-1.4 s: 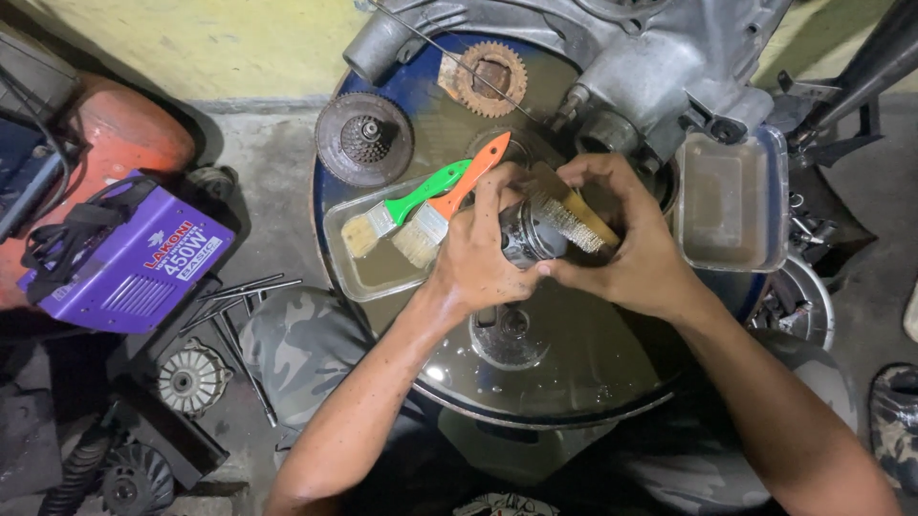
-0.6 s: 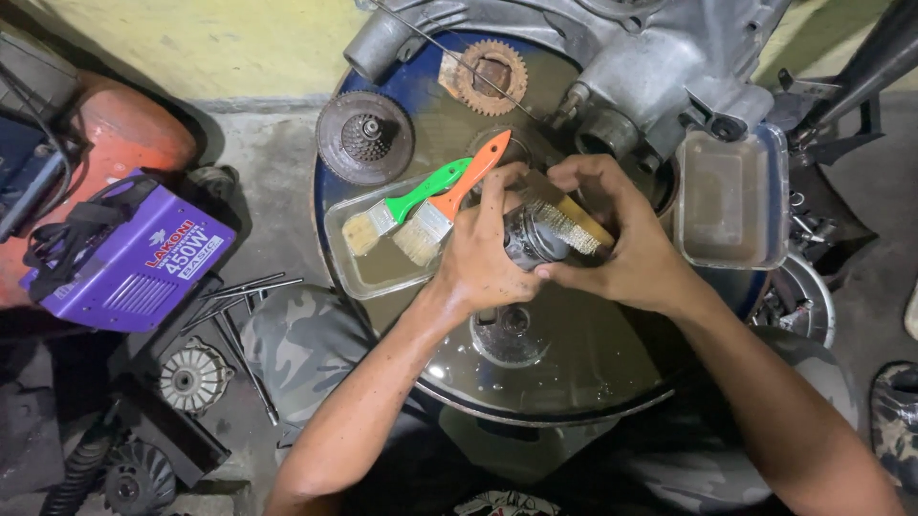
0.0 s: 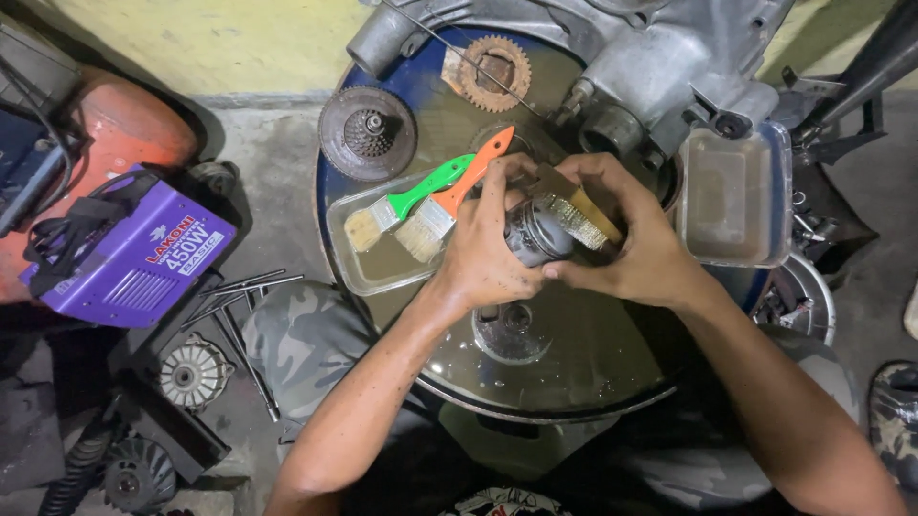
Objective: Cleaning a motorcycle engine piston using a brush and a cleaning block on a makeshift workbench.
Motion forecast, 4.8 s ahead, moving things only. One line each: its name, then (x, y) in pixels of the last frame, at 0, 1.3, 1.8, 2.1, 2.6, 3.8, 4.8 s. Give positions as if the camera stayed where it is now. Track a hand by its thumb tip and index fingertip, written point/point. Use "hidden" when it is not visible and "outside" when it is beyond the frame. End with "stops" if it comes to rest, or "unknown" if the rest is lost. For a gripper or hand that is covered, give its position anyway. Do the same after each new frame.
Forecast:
wooden-handled wire brush: (578, 209) (602, 192) (618, 221) (621, 238) (632, 256) (651, 150) (622, 156)
left hand: (567, 271)/(532, 172) (566, 268)/(534, 191) (570, 277)/(527, 184) (556, 256)/(515, 209) (570, 257)/(539, 219) (562, 229)/(532, 194) (517, 198)/(541, 183)
right hand: (547, 269)/(557, 172) (543, 269)/(566, 158) (553, 278)/(575, 194) (548, 284)/(587, 177) (557, 283)/(600, 187) (576, 209)/(589, 157) (561, 231)/(569, 175)

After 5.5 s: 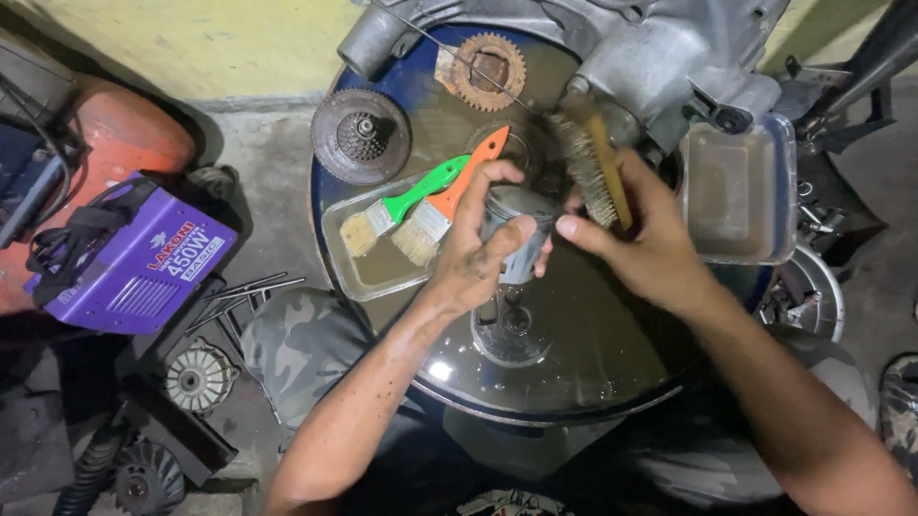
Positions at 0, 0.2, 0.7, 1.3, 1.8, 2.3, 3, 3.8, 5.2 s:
grey metal piston: (518, 234) (492, 222) (509, 232) (501, 203) (495, 202) (523, 220) (523, 249) (521, 245) (533, 266)
wooden-handled wire brush: (594, 168) (598, 170) (580, 254) (607, 230) (609, 216) (604, 233) (601, 240) (577, 231) (560, 295)
left hand: (531, 223)/(527, 183) (500, 201)/(497, 166) (499, 206)/(527, 178) (465, 155)/(509, 158) (455, 155)/(514, 148) (497, 170)/(522, 168) (509, 204)/(549, 195) (505, 189)/(539, 197) (526, 229)/(558, 240)
right hand: (565, 223)/(581, 177) (599, 216)/(618, 160) (585, 283)/(585, 259) (620, 253)/(617, 204) (592, 230)/(601, 206) (584, 249)/(596, 219) (609, 230)/(591, 212) (560, 224)/(583, 222) (603, 227)/(592, 259)

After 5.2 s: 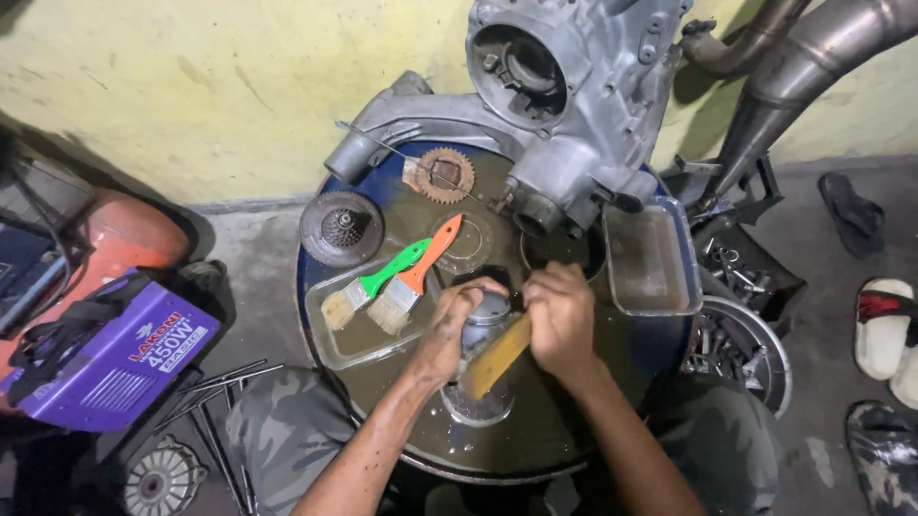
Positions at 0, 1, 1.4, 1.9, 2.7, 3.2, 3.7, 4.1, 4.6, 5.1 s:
grey metal piston: (485, 324) (488, 330) (496, 319) (497, 323) (470, 273) (463, 276) (494, 324) (508, 328) (504, 326) (494, 323)
wooden-handled wire brush: (509, 347) (554, 304) (529, 335) (534, 330) (584, 290) (568, 316) (559, 302) (548, 327) (558, 313) (580, 293)
left hand: (475, 292)/(505, 302) (479, 270)/(510, 308) (490, 270)/(519, 301) (487, 276)/(513, 304) (444, 239)/(485, 243) (431, 226)/(483, 248) (487, 272)/(517, 286) (502, 287)/(525, 303) (491, 280)/(528, 304) (484, 275)/(518, 295)
right hand: (536, 287)/(533, 315) (576, 265)/(575, 285) (546, 288)/(549, 316) (549, 283)/(555, 314) (562, 276)/(591, 290) (540, 308)/(576, 317) (581, 262)/(583, 276) (560, 276)/(564, 304) (576, 269)/(569, 284) (586, 256)/(599, 283)

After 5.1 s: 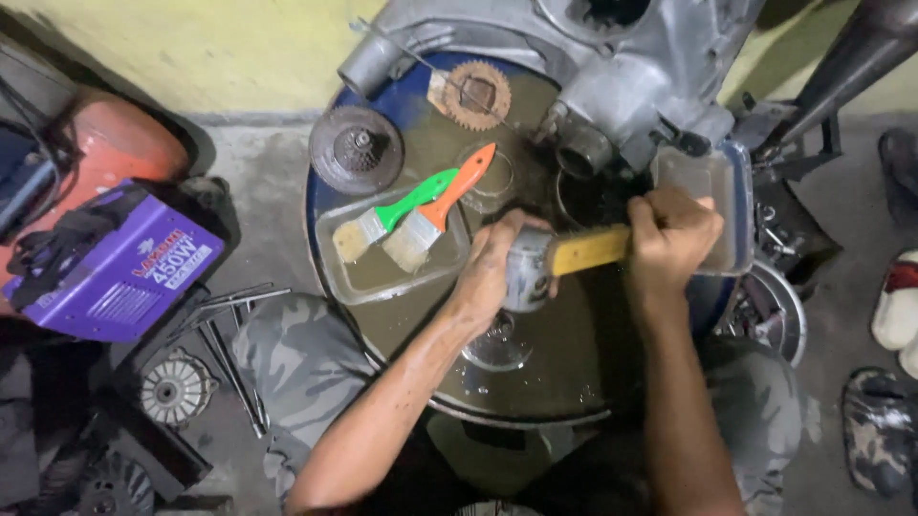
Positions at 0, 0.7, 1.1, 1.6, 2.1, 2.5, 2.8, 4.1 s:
wooden-handled wire brush: (621, 244) (600, 261) (604, 255) (610, 244) (617, 248) (578, 275) (597, 264) (573, 297)
left hand: (521, 215)/(556, 241) (533, 226)/(560, 241) (541, 232)/(578, 247) (521, 222)/(554, 235) (530, 226)/(561, 247) (521, 229)/(554, 238) (518, 223)/(551, 238) (521, 245)/(553, 244)
right hand: (636, 202)/(645, 235) (618, 203)/(628, 253) (627, 198)/(626, 228) (628, 210)/(626, 225) (646, 207)/(639, 224) (594, 241)/(606, 262) (633, 220)/(625, 249) (587, 238)/(598, 257)

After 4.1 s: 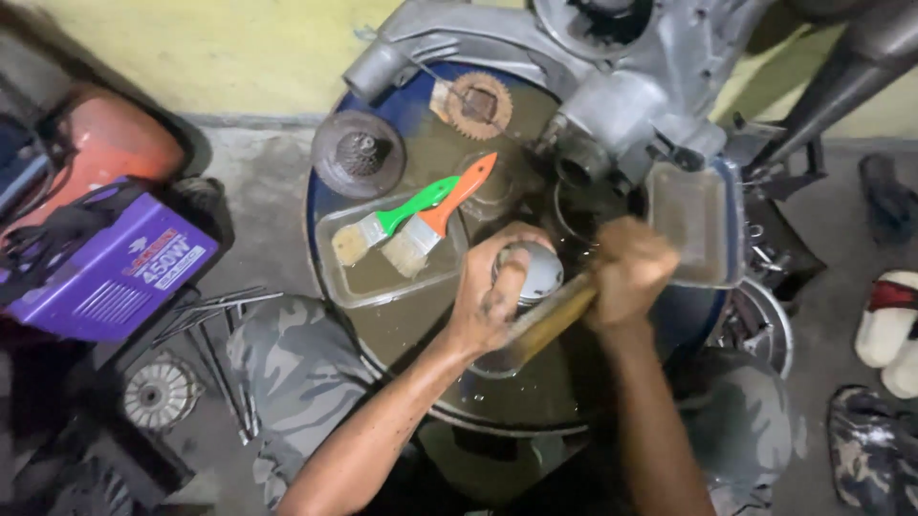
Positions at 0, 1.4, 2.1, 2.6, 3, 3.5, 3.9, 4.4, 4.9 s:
grey metal piston: (529, 275) (517, 276) (496, 266) (512, 268) (512, 303) (515, 276) (474, 240) (501, 268) (519, 269)
wooden-handled wire brush: (571, 305) (590, 275) (640, 249) (598, 301) (595, 333) (602, 308) (650, 301) (589, 289) (589, 292)
left hand: (523, 252)/(554, 252) (499, 236)/(535, 246) (473, 209)/(526, 238) (548, 271)/(527, 224) (551, 304)/(529, 257) (511, 260)/(511, 225) (507, 256)/(470, 192) (479, 219)/(508, 220) (530, 228)/(535, 230)
right hand: (586, 248)/(596, 267) (584, 255)/(590, 277) (672, 232)/(679, 255) (577, 296)/(598, 287) (559, 330)/(561, 299) (575, 302)/(579, 267) (618, 312)/(622, 297) (562, 302)/(556, 272) (581, 236)/(603, 278)

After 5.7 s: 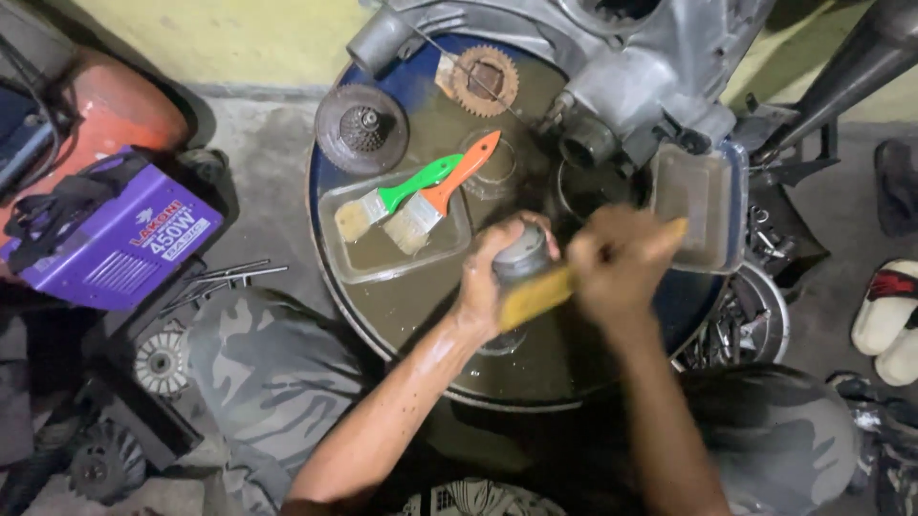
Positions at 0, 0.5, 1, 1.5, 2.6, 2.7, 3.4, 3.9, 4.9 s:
grey metal piston: (522, 258) (509, 221) (516, 247) (520, 251) (530, 248) (528, 246) (531, 246) (519, 245) (522, 244)
wooden-handled wire brush: (581, 274) (615, 243) (609, 250) (581, 261) (605, 245) (612, 235) (628, 223) (613, 235) (598, 246)
left hand: (518, 227)/(552, 235) (499, 205)/(517, 195) (500, 208)/(518, 201) (504, 222)/(537, 210) (514, 202)/(542, 211) (519, 194)/(542, 207) (521, 194)/(549, 208) (498, 195)/(530, 204) (499, 196)/(529, 202)
right hand: (587, 226)/(596, 260) (631, 199)/(622, 238) (588, 206)/(617, 237) (566, 218)/(585, 252) (604, 202)/(600, 223) (612, 196)/(621, 227) (645, 178)/(635, 197) (610, 198)/(614, 217) (598, 204)/(602, 225)

